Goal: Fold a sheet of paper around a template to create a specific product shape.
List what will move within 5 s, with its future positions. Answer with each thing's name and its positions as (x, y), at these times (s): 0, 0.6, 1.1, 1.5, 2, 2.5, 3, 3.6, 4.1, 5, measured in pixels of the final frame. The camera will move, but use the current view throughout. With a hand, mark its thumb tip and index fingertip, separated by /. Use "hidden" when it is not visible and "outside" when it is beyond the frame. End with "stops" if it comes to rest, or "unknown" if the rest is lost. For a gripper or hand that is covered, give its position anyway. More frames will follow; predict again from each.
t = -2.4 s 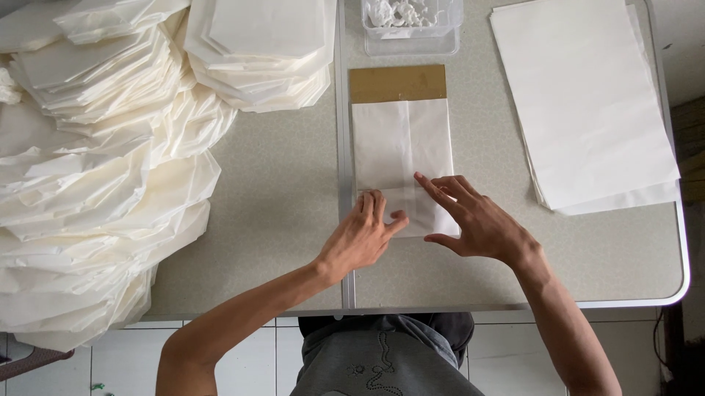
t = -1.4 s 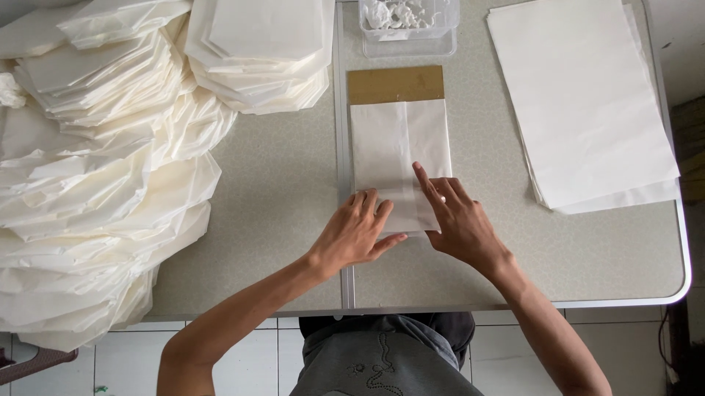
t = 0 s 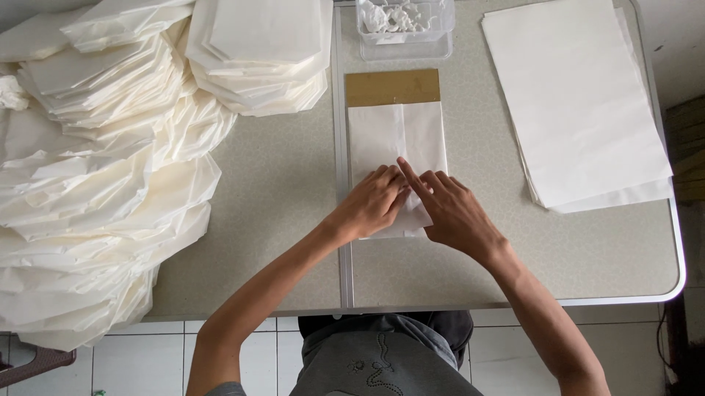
white paper sleeve wrapped around a brown template: (398, 169) (399, 169) (399, 169) (398, 170) (399, 170) (398, 169) (395, 163) (395, 155) stops
left hand: (405, 193)/(408, 189) (392, 188)/(397, 167) (394, 192)/(407, 183) (372, 190)/(392, 169) (345, 194)/(374, 160) (373, 184)/(377, 163) (412, 164)/(413, 155) (402, 164)/(410, 167) (406, 166)/(411, 167) (353, 187)/(361, 177)
right hand: (439, 219)/(402, 166) (444, 220)/(407, 177) (425, 221)/(401, 164) (436, 218)/(414, 158) (443, 221)/(405, 149) (431, 186)/(404, 113) (413, 177)/(433, 96) (431, 198)/(428, 118) (427, 196)/(414, 133) (427, 184)/(414, 138)

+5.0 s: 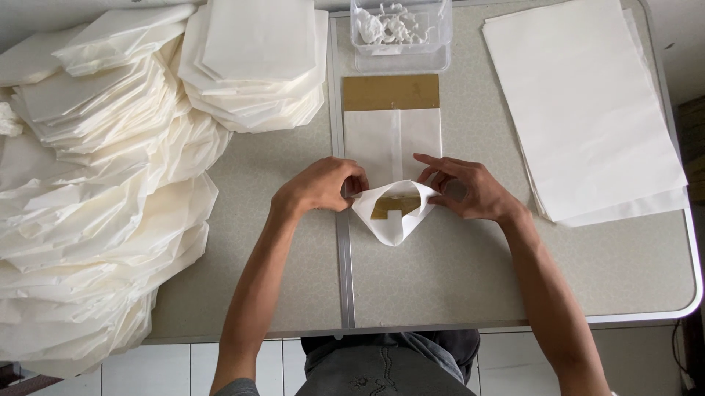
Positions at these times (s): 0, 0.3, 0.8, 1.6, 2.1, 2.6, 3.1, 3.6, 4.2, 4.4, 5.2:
left hand: (353, 205)/(360, 194) (356, 203)/(358, 198) (392, 212)/(379, 175) (388, 161)/(403, 159) (362, 203)/(362, 193) (367, 188)/(371, 184) (400, 172)/(398, 169) (361, 204)/(361, 181) (380, 194)/(378, 154) (389, 177)/(380, 153) (402, 161)/(400, 155)
right hand: (428, 201)/(413, 155) (427, 198)/(414, 155) (423, 199)/(413, 159) (423, 198)/(414, 152) (423, 197)/(413, 154) (424, 194)/(414, 153) (424, 195)/(416, 155) (424, 198)/(415, 154) (419, 179)/(433, 131) (411, 165)/(431, 122) (409, 158)/(412, 112)

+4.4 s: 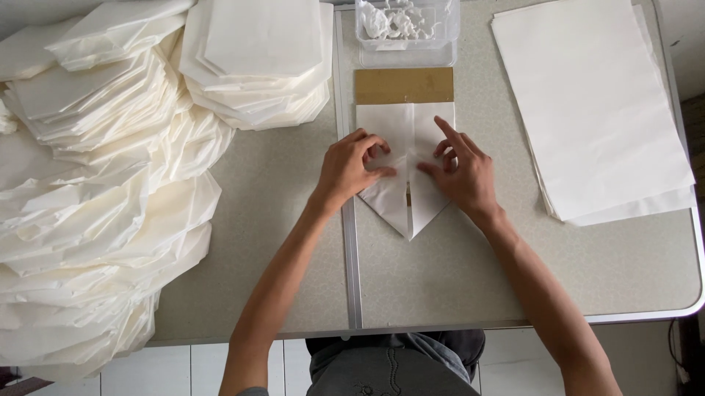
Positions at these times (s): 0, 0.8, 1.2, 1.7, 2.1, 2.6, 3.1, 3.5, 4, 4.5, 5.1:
left hand: (396, 176)/(386, 152) (410, 160)/(407, 154) (408, 160)/(407, 153) (411, 152)/(406, 156) (379, 204)/(400, 146) (406, 160)/(404, 132) (404, 161)/(404, 132) (406, 155)/(403, 133) (410, 156)/(415, 143) (411, 157)/(412, 154) (404, 162)/(413, 136)
right hand: (418, 164)/(439, 120) (417, 158)/(420, 111) (416, 150)/(428, 105) (423, 170)/(425, 119) (421, 158)/(431, 116) (389, 184)/(413, 111) (414, 148)/(434, 99) (442, 179)/(439, 125) (422, 152)/(443, 108) (437, 166)/(440, 119) (437, 168)/(436, 122)

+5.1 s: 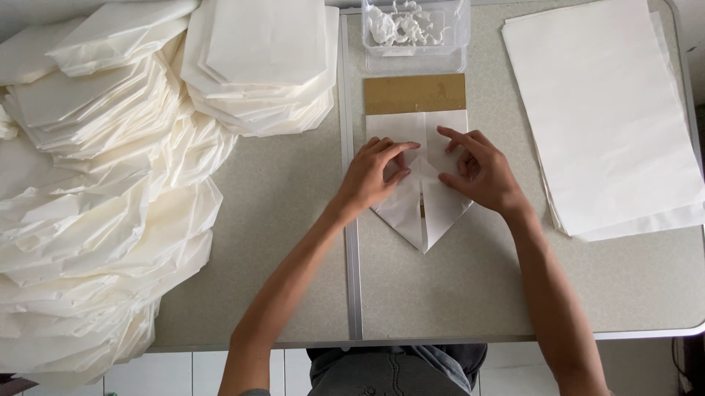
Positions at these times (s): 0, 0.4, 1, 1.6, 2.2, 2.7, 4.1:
left hand: (408, 172)/(419, 146) (392, 184)/(411, 148) (412, 163)/(416, 141) (417, 165)/(415, 151) (423, 161)/(416, 164) stops
right hand: (442, 179)/(442, 133) (449, 182)/(447, 136) (435, 171)/(441, 126) (431, 156)/(438, 125) (456, 162)/(432, 137) (454, 163)/(433, 133) (458, 162)/(435, 150)

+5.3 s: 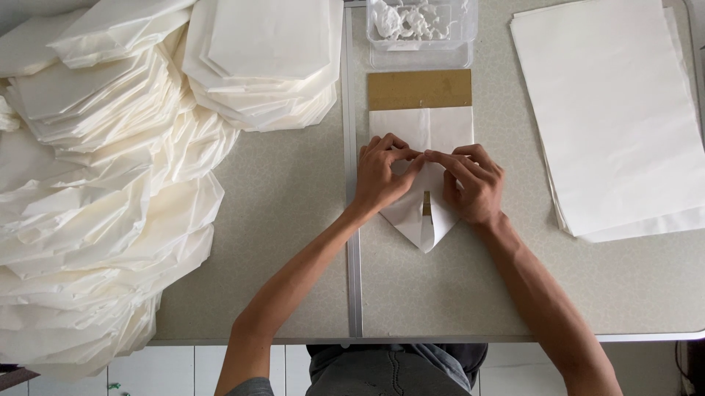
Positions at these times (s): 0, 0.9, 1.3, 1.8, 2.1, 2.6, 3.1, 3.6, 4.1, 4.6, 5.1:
left hand: (427, 156)/(423, 159) (426, 158)/(423, 160) (422, 153)/(420, 155) (427, 157)/(424, 155) (423, 156)/(423, 156) (423, 158)/(417, 159) (408, 162)/(420, 145) (409, 162)/(416, 137) (401, 181)/(412, 139) (400, 184)/(412, 132) (402, 182)/(410, 137)
right hand: (459, 164)/(431, 157) (431, 162)/(437, 131) (427, 164)/(431, 134) (441, 154)/(437, 134) (430, 172)/(433, 135) (432, 180)/(431, 138) (443, 179)/(442, 135) (473, 207)/(446, 149) (430, 177)/(444, 122) (401, 195)/(435, 125) (369, 206)/(399, 134)

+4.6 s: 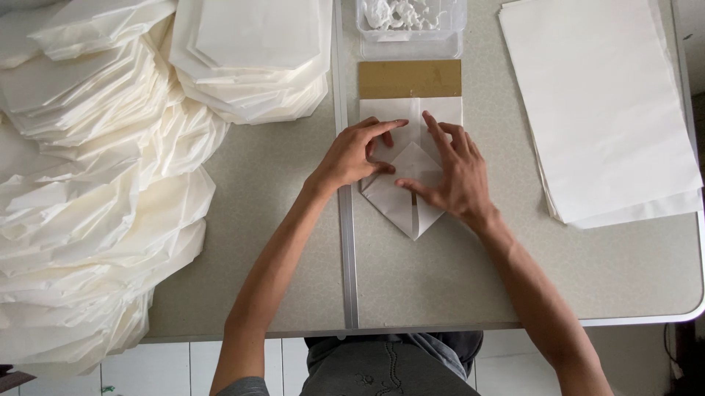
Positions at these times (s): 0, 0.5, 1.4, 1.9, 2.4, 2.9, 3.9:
left hand: (394, 174)/(404, 122) (396, 172)/(402, 128) (392, 173)/(406, 120) (393, 174)/(406, 119) (392, 174)/(406, 120) (394, 170)/(408, 136) (408, 166)/(401, 158)
right hand: (395, 185)/(427, 114) (363, 197)/(391, 124) (392, 204)/(427, 118) (395, 242)/(403, 136) (381, 238)/(396, 138) (389, 249)/(385, 150) (416, 256)/(401, 152)

